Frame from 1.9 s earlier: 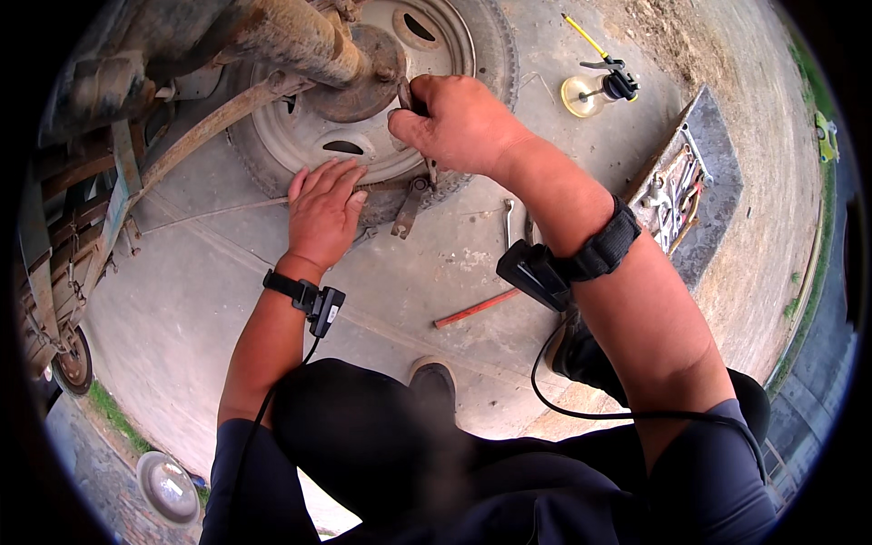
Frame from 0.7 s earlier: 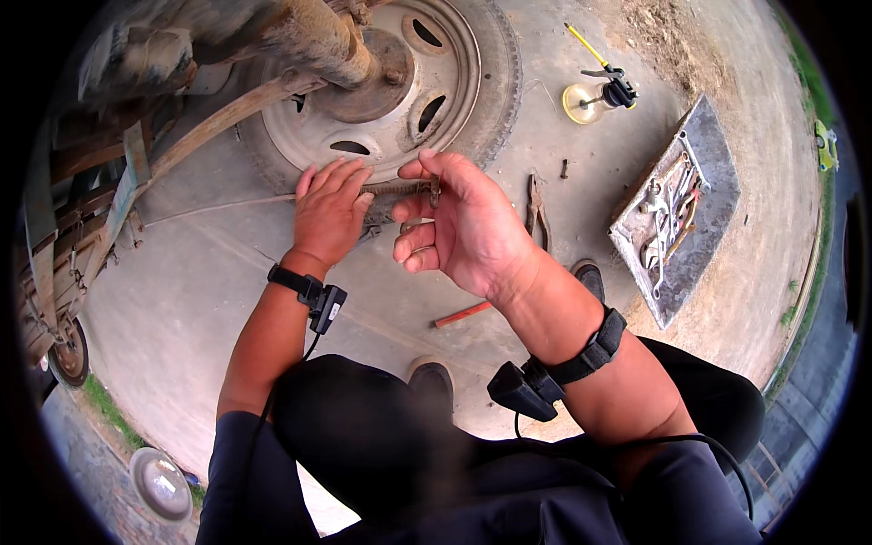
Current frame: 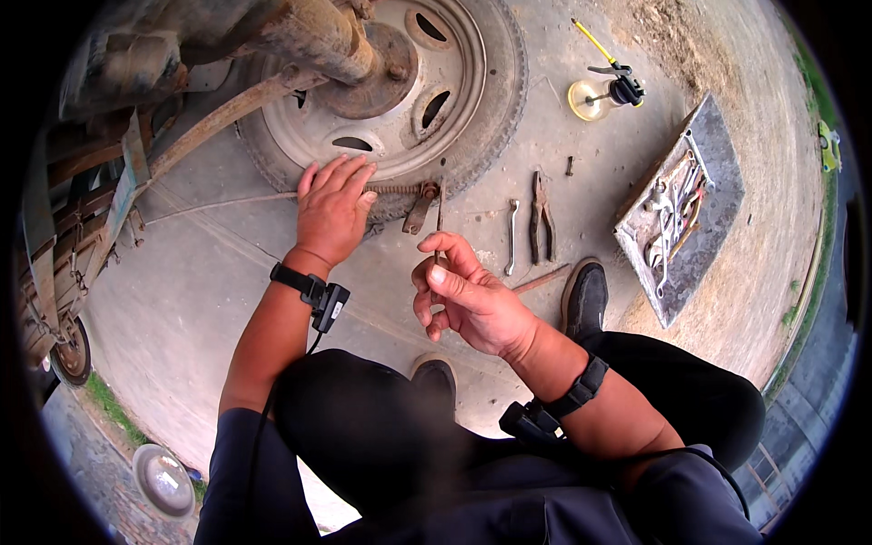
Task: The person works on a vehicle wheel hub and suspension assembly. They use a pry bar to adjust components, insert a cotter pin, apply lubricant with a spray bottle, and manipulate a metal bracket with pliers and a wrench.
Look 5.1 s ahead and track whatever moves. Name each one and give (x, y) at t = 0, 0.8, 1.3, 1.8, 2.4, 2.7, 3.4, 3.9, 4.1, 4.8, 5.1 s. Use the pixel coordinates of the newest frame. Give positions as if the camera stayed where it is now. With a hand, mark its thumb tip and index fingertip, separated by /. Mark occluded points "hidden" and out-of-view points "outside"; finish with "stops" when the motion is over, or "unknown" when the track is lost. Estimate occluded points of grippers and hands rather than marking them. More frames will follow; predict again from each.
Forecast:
rusty open-end wrench: (440, 225) (443, 221) (443, 230) (442, 236) (444, 233) (445, 231) (468, 226) (520, 138) (501, 124) (455, 136) (447, 136)
right hand: (430, 266)/(421, 244) (425, 244)/(422, 245) (428, 270)/(420, 253) (432, 276)/(432, 261) (439, 257)/(450, 244) (440, 262)/(451, 254) (482, 256)/(489, 253) (542, 157)/(534, 144) (509, 153)/(510, 130) (422, 113)/(455, 130) (403, 116)/(450, 132)

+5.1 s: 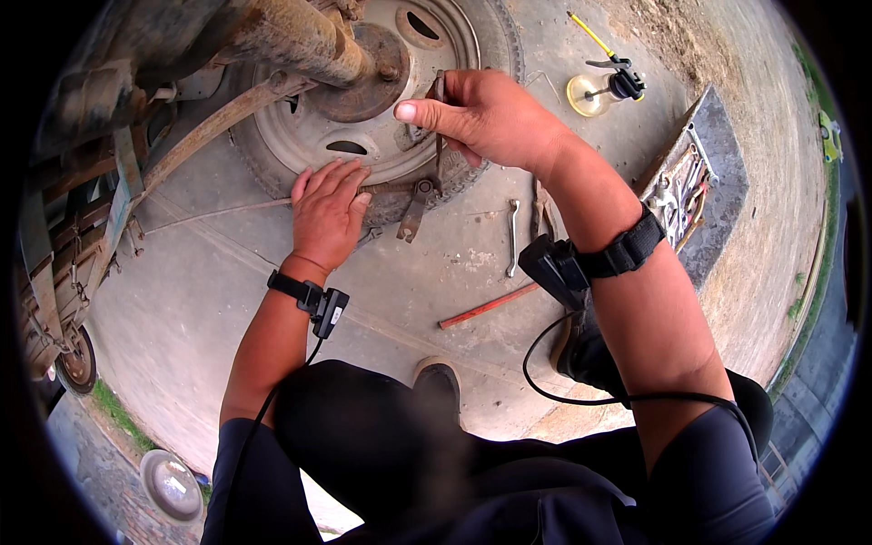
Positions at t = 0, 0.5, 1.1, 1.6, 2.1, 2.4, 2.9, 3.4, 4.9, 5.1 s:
rusty open-end wrench: (440, 136) (432, 140) (426, 143) (427, 140) (412, 184) (402, 200) (409, 208) (434, 207) (441, 232) (440, 230)
right hand: (393, 117)/(443, 132) (383, 118)/(442, 135) (368, 132)/(433, 135) (380, 144)/(435, 164) (412, 135)/(402, 195) (415, 162)/(397, 212) (421, 169)/(403, 217) (410, 219)/(398, 255) (436, 296)/(436, 245) (437, 275)/(442, 249)

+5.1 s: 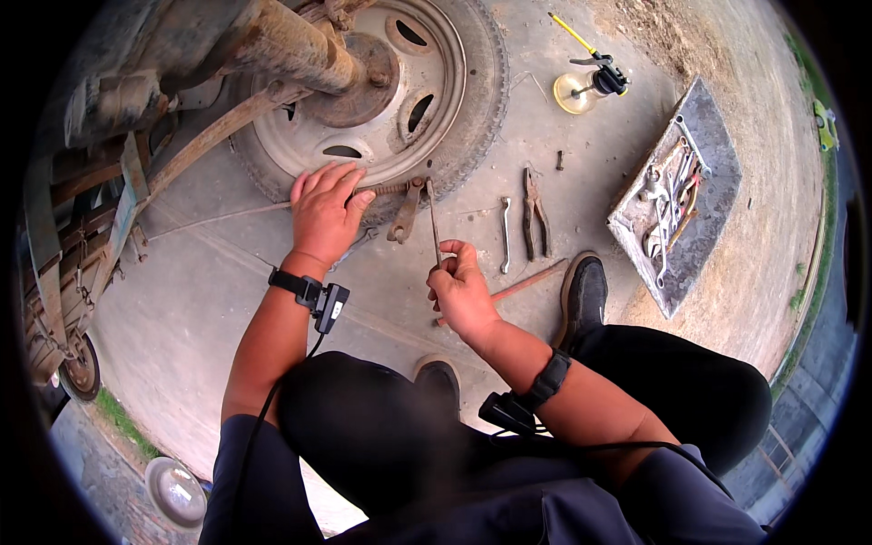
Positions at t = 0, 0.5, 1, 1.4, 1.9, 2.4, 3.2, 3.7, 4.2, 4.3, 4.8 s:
rusty open-end wrench: (435, 229) (436, 226) (442, 224) (443, 222) (442, 219) (440, 216) (436, 211) (436, 211) (430, 208) (439, 207) (453, 207)
rusty metal bracket on spring rod: (406, 213) (406, 213) (406, 213) (406, 213) (406, 213) (414, 202) (423, 187) stops
right hand: (432, 273)/(437, 247) (432, 261)/(435, 249) (442, 250)/(446, 233) (445, 256)/(450, 248) (445, 249)/(447, 245) (442, 244)/(445, 245) (442, 239)/(438, 239) (445, 241)/(442, 238) (428, 239)/(421, 231) (439, 239)/(431, 229) (464, 235)/(464, 221)

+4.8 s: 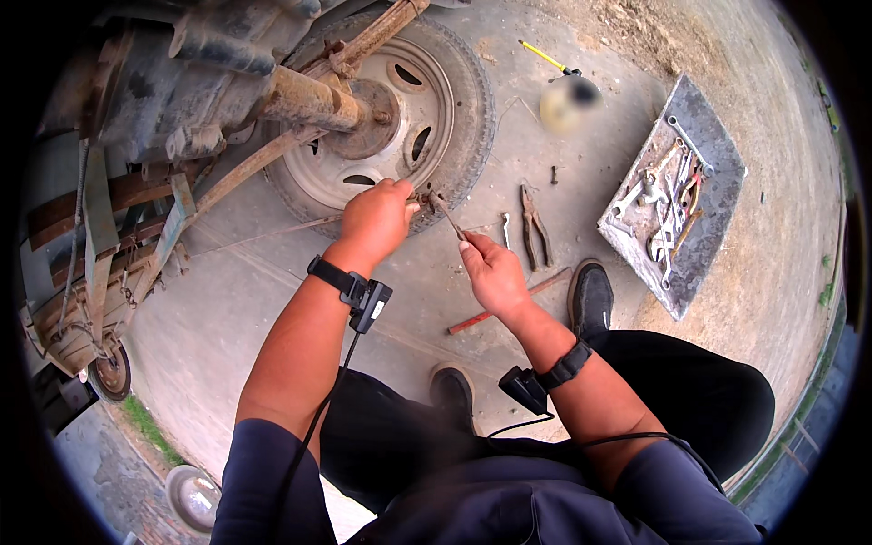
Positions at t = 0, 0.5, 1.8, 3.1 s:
rusty open-end wrench: (454, 223) (485, 190) (456, 177) (441, 174)
rusty metal bracket on spring rod: (420, 203) (418, 200) (408, 185) (408, 185)
left hand: (414, 209)/(403, 198) (415, 208)/(404, 199) (318, 156)/(308, 148) unknown
right hand: (463, 247)/(466, 236) (501, 209)/(497, 191) (470, 158)/(472, 164) (445, 141)/(452, 149)

